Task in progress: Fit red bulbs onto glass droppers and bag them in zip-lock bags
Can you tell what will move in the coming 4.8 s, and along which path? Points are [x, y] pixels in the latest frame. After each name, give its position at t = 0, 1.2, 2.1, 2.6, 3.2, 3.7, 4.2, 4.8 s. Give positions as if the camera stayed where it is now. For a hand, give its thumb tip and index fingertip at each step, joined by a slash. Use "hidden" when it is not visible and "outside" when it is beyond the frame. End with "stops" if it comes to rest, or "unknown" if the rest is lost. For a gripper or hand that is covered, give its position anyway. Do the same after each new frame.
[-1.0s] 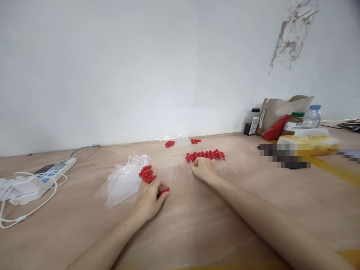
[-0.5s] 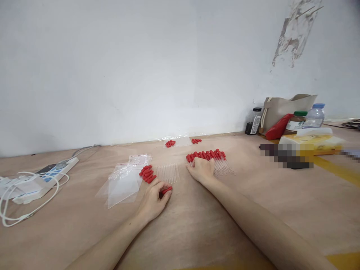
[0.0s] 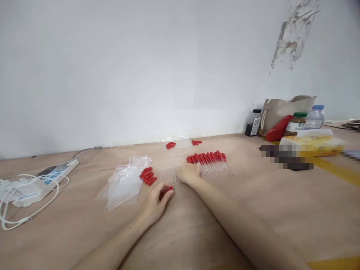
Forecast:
red rubber bulb: [168, 188] [183, 198] [185, 199] [197, 157] [190, 159] stops
glass dropper tube: [178, 175] [194, 198] [193, 199] [202, 165] [194, 169] hidden hidden hidden
pile of red rubber bulbs: [148, 176] [148, 176] [148, 176] [148, 176] [148, 176] [151, 173] [157, 173] [164, 169]
row of glass dropper tubes: [167, 176] [167, 176] [167, 176] [167, 176] [167, 176] [167, 177] [168, 177] [179, 174]
left hand: [172, 190]/[172, 192] [186, 200]/[188, 200] [186, 201]/[191, 200] [180, 199]/[183, 199] [179, 200]/[182, 199] [155, 168]/[153, 164] [159, 171]/[161, 170] [170, 167]/[170, 166]
right hand: [179, 170]/[182, 173] [202, 198]/[196, 201] [198, 200]/[198, 206] [202, 166]/[205, 172] [195, 166]/[199, 171] [178, 175]/[179, 173] unknown

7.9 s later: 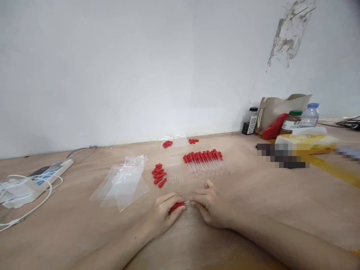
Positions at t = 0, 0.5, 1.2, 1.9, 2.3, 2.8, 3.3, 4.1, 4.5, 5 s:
red rubber bulb: [178, 205] [194, 171] [186, 159] [185, 157] hidden hidden hidden hidden hidden hidden
glass dropper tube: [188, 202] [202, 180] [189, 168] hidden hidden hidden hidden hidden hidden hidden
red rubber bulb: [163, 183] [163, 183] [163, 183] [162, 181] [166, 183] [180, 195] [180, 201] [182, 208] [179, 196] [191, 158]
glass dropper tube: hidden hidden hidden [180, 173] [186, 163] [192, 192] [190, 200] [192, 206] [191, 198] [195, 166]
left hand: [183, 206]/[187, 205] [176, 200]/[177, 201] [176, 200]/[178, 202] [164, 182]/[162, 184] [166, 185]/[166, 187] [182, 199]/[185, 198] [182, 202]/[186, 202] [187, 211]/[191, 211] [177, 199]/[181, 191] [179, 202]/[183, 203]
right hand: [196, 203]/[191, 207] [204, 182]/[205, 187] [190, 162]/[194, 167] [181, 168]/[183, 169] [186, 165]/[189, 168] [201, 194]/[197, 197] [198, 200]/[194, 203] [199, 203]/[199, 211] [197, 197]/[199, 202] [196, 164]/[199, 172]

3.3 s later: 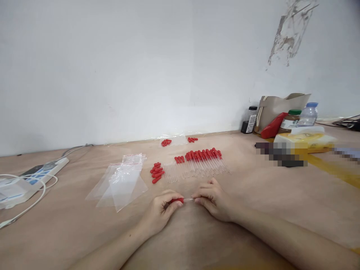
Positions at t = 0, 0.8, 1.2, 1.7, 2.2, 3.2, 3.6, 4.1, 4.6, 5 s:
red rubber bulb: [179, 200] [182, 208] [178, 196] [190, 157] [184, 158] hidden hidden hidden hidden hidden
glass dropper tube: [190, 200] [191, 205] [191, 197] [194, 165] [187, 167] hidden hidden hidden hidden hidden
red rubber bulb: [156, 180] [156, 180] [156, 180] [156, 180] [156, 180] [169, 181] [175, 193] [176, 192] [180, 201] [178, 206]
glass dropper tube: hidden hidden hidden hidden hidden [186, 162] [197, 178] [189, 191] [188, 198] [190, 202]
left hand: [181, 201]/[185, 202] [186, 210]/[190, 210] [176, 198]/[180, 190] [178, 201]/[182, 202] [178, 203]/[182, 202] [165, 184]/[166, 184] [177, 192]/[180, 194] [178, 194]/[181, 193] [181, 202]/[185, 203] [184, 206]/[186, 209]
right hand: [197, 199]/[193, 202] [198, 203]/[199, 211] [196, 197]/[198, 201] [195, 163]/[198, 170] [186, 162]/[190, 166] [186, 163]/[189, 164] [204, 182]/[197, 181] [197, 194]/[194, 196] [197, 196]/[193, 200] [197, 199]/[195, 203]

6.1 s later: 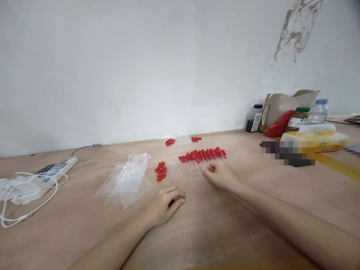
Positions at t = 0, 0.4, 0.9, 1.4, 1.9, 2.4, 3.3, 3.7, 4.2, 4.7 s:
red rubber bulb: [197, 159] [189, 157] [187, 158] hidden hidden hidden hidden hidden hidden hidden
glass dropper tube: [202, 168] [192, 165] [190, 167] hidden hidden hidden hidden hidden hidden hidden
red rubber bulb: [161, 178] [161, 178] [161, 178] [161, 177] [164, 178] [183, 192] [182, 192] [185, 201] [184, 203] [192, 177]
glass dropper tube: hidden hidden hidden [179, 172] [178, 170] [202, 172] [194, 192] [195, 198] [193, 200] [201, 184]
left hand: [182, 199]/[186, 201] [180, 199]/[186, 198] [177, 193]/[180, 192] [161, 178]/[160, 178] [164, 180]/[168, 177] [186, 192]/[185, 190] [185, 193]/[189, 192] [188, 203]/[192, 204] [189, 204]/[192, 205] [181, 195]/[183, 184]
right hand: [205, 169]/[208, 176] [192, 160]/[195, 163] [190, 161]/[193, 165] [181, 168]/[183, 169] [178, 167]/[181, 169] [210, 178]/[203, 172] [204, 194]/[197, 195] [205, 195]/[199, 198] [200, 198]/[199, 203] [205, 185]/[209, 192]

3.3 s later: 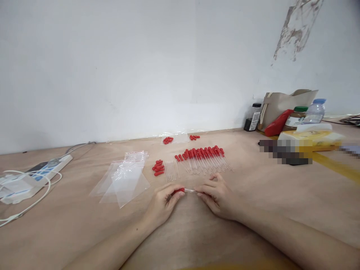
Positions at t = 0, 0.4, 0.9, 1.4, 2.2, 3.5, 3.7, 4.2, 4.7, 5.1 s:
red rubber bulb: [179, 191] [182, 200] [181, 202] [189, 175] [182, 157] hidden hidden hidden hidden hidden
glass dropper tube: [191, 191] [193, 197] [190, 199] [199, 183] [185, 165] hidden hidden hidden hidden hidden
red rubber bulb: [159, 173] [159, 173] [159, 173] [159, 173] [159, 173] [175, 190] [175, 189] [179, 195] [180, 198] [178, 200]
glass dropper tube: hidden hidden hidden hidden hidden [194, 178] [190, 187] [189, 192] [189, 194] [188, 198]
left hand: [183, 192]/[186, 191] [185, 202]/[189, 202] [186, 203]/[189, 203] [178, 194]/[180, 183] [179, 197]/[183, 196] [180, 191]/[179, 190] [179, 192]/[181, 187] [181, 196]/[185, 194] [183, 199]/[186, 200] [184, 201]/[186, 201]
right hand: [202, 193]/[195, 194] [202, 194]/[197, 197] [198, 197]/[196, 202] [202, 183]/[206, 191] [184, 160]/[190, 166] [202, 183]/[196, 182] [199, 189]/[196, 190] [199, 189]/[193, 193] [198, 193]/[194, 195] [194, 195]/[195, 200]

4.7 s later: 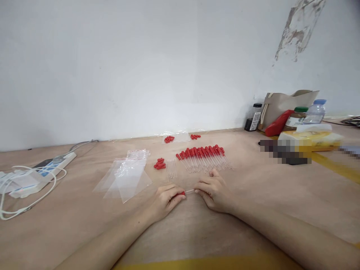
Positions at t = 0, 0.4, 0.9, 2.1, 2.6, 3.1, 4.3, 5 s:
red rubber bulb: [181, 194] [180, 196] [189, 168] hidden hidden hidden hidden hidden
glass dropper tube: [190, 191] [189, 194] [197, 176] hidden hidden hidden hidden hidden
red rubber bulb: hidden hidden hidden [156, 166] [162, 163] [176, 178] [180, 185] [181, 193]
glass dropper tube: hidden hidden hidden [176, 169] [173, 169] [199, 164] [192, 186] [192, 191]
left hand: [184, 196]/[187, 196] [185, 197]/[187, 198] [175, 185]/[177, 174] [157, 168]/[159, 164] [160, 167]/[162, 165] [178, 186]/[175, 183] [182, 186]/[184, 187] [186, 195]/[188, 195]
right hand: [199, 190]/[195, 192] [195, 192]/[195, 197] [202, 178]/[203, 184] [177, 165]/[180, 168] [173, 166]/[177, 165] [202, 166]/[204, 170] [200, 187]/[200, 192] [200, 190]/[199, 195]

